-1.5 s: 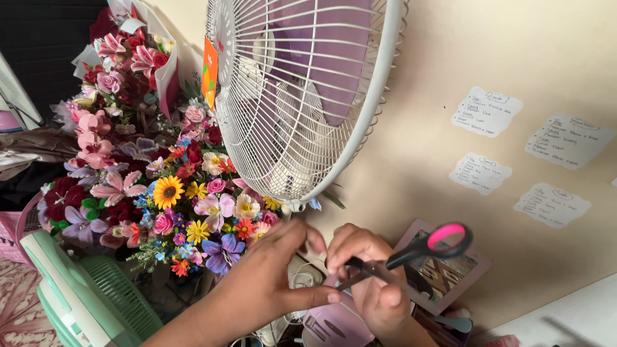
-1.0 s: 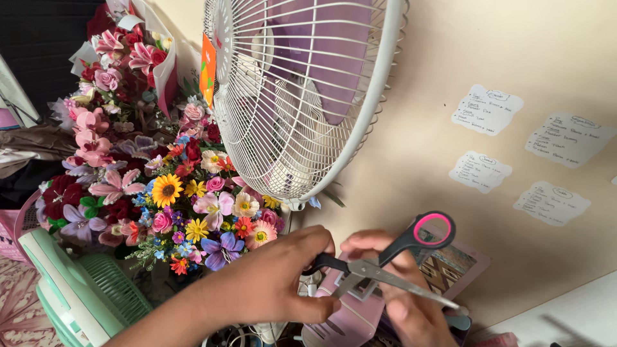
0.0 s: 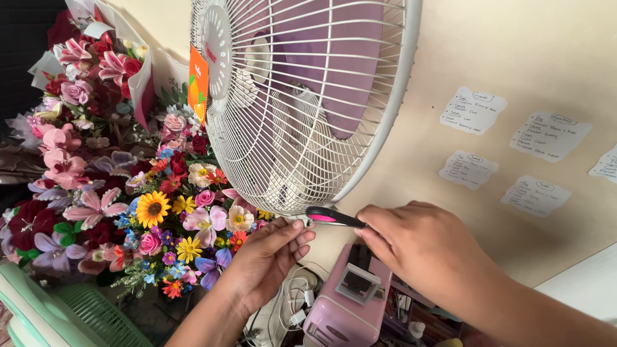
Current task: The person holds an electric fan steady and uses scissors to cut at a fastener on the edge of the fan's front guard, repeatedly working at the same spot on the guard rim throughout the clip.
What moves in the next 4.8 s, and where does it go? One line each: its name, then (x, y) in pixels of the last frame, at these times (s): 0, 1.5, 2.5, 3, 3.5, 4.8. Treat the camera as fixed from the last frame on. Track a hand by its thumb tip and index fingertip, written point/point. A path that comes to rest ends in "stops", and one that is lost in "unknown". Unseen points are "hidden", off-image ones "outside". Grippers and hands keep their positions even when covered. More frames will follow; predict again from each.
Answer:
black scissors with pink handle rings: (355, 223) (365, 201) (359, 213) (357, 225) (361, 224) (382, 260)
left hand: (294, 223)/(299, 225) (289, 218)/(293, 219) stops
right hand: (361, 237)/(367, 226) (354, 221)/(338, 194) (336, 226)/(360, 222) (345, 228)/(339, 217) (339, 214)/(342, 199) (366, 256)/(383, 241)

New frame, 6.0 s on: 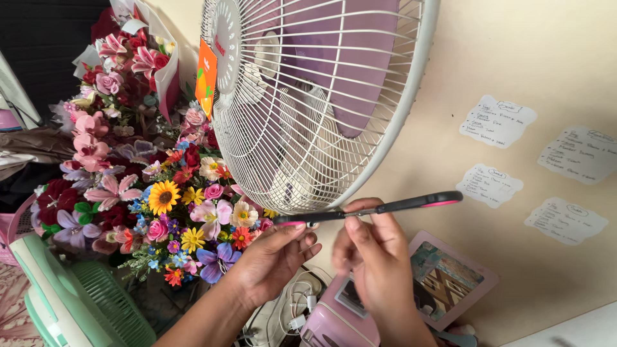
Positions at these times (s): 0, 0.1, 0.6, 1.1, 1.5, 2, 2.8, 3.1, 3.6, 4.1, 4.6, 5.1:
black scissors with pink handle rings: (359, 212) (356, 214) (379, 228) (371, 242) (366, 233) (366, 230) (388, 251) (442, 236) (394, 260) (415, 249) (370, 275) (408, 275)
left hand: (299, 224)/(307, 226) (297, 225)/(309, 223) (302, 223)/(299, 225) (301, 222)/(297, 225) (302, 223)/(301, 223) (305, 222)/(299, 225) (303, 222)/(302, 222) (303, 223)/(305, 224) (297, 226)/(301, 225) (301, 241)/(306, 239) (330, 293)/(332, 274) (283, 261)/(284, 253)
right hand: (352, 223)/(348, 213) (356, 222)/(346, 211) (349, 218)/(346, 228) (336, 236)/(342, 234) (333, 228)/(343, 229) (341, 219)/(349, 213) (367, 236)/(365, 227) (419, 230)/(405, 228) (378, 265)/(378, 254) (405, 250)/(397, 245) (363, 282)/(357, 278) (410, 291)/(404, 273)

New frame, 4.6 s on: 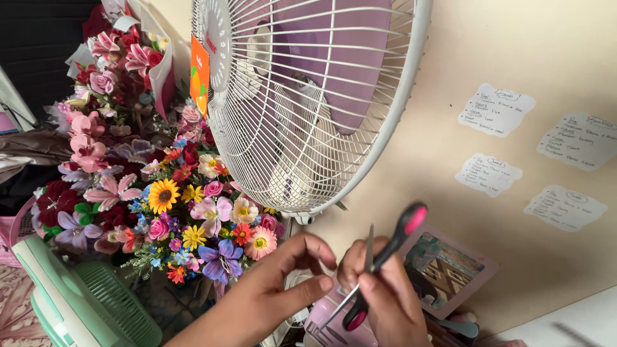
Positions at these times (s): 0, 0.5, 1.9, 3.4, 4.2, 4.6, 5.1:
black scissors with pink handle rings: (371, 270) (409, 268) (373, 250) (370, 239) (377, 238) (372, 228) (368, 242)
left hand: (331, 288)/(333, 270) (284, 257)/(285, 250) (296, 220)/(297, 225) (304, 220)/(305, 225) stops
right hand: (364, 277)/(358, 273) (411, 284)/(405, 266) (362, 258)/(369, 240) (331, 234)/(351, 230) (326, 231)/(366, 233) (350, 218)/(362, 209) (336, 232)/(365, 249)

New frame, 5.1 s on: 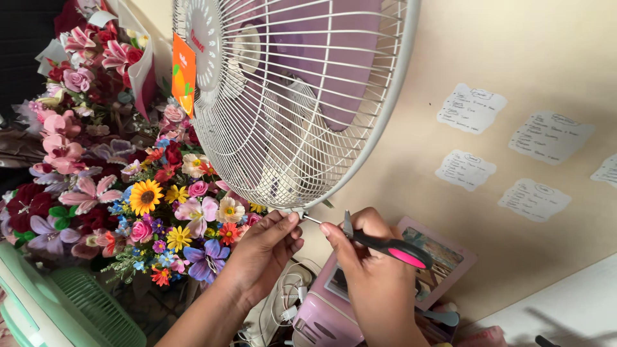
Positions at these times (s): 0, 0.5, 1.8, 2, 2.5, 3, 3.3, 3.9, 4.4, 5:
black scissors with pink handle rings: (357, 236) (349, 250) (373, 258) (388, 260) (362, 225) (353, 219) (351, 217) (348, 207) (360, 216) (360, 226)
right hand: (326, 228)/(353, 243) (325, 238)/(342, 233) (361, 253)/(379, 251) (379, 258)/(396, 252) (350, 229)/(357, 216) (341, 223)/(344, 212) (341, 226)/(336, 215) (355, 204)/(344, 206) (359, 210)/(361, 208) (340, 231)/(353, 215)

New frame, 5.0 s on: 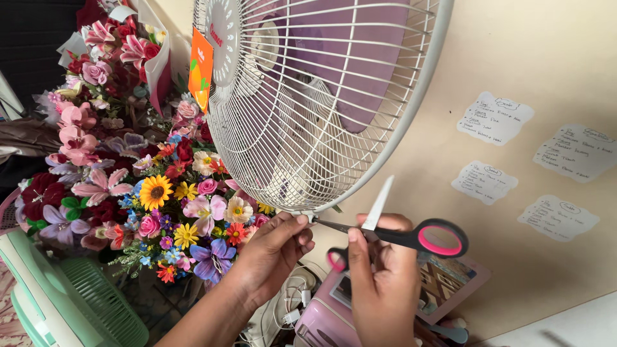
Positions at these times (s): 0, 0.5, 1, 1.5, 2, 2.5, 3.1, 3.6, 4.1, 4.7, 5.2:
black scissors with pink handle rings: (371, 232) (364, 224) (404, 229) (391, 224) (376, 221) (356, 211) (357, 235) (362, 220) (360, 211) (370, 231) (354, 263)
right hand: (350, 236)/(364, 220) (353, 232)/(345, 220) (381, 226)/(377, 222) (370, 223)/(366, 223) (353, 224)/(349, 223) (341, 224)/(337, 212) (335, 228)/(351, 218) (342, 223)/(351, 214) (338, 217)/(349, 218) (353, 227)/(365, 213) (338, 252)/(353, 240)

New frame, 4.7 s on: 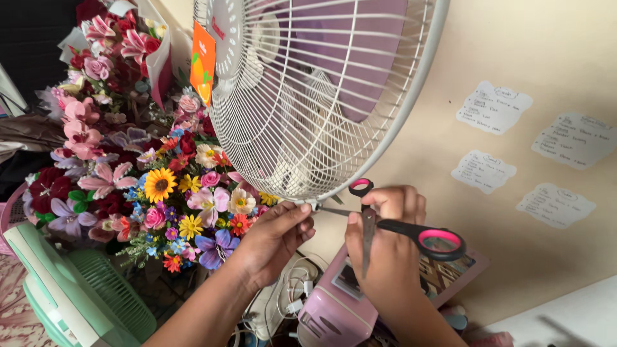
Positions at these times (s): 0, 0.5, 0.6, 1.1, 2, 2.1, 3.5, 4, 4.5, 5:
black scissors with pink handle rings: (371, 221) (355, 252) (351, 254) (337, 252) (371, 210) (369, 210) (315, 283) (354, 259) (376, 258) (399, 247)
left hand: (305, 206)/(304, 211) (306, 202)/(300, 209) (304, 203)/(299, 209) (293, 198)/(294, 206) (302, 207)/(302, 213) (302, 206)/(301, 213) (319, 306)/(307, 281) (359, 235)/(349, 231) (357, 246)/(355, 240) (295, 218)/(301, 218)
right hand: (354, 217)/(366, 203) (340, 242)/(354, 230) (336, 245)/(349, 234) (328, 245)/(332, 237) (357, 217)/(361, 203) (354, 217)/(357, 202) (324, 297)/(326, 280) (370, 273)/(368, 222) (380, 272)/(382, 257) (413, 257)/(425, 247)

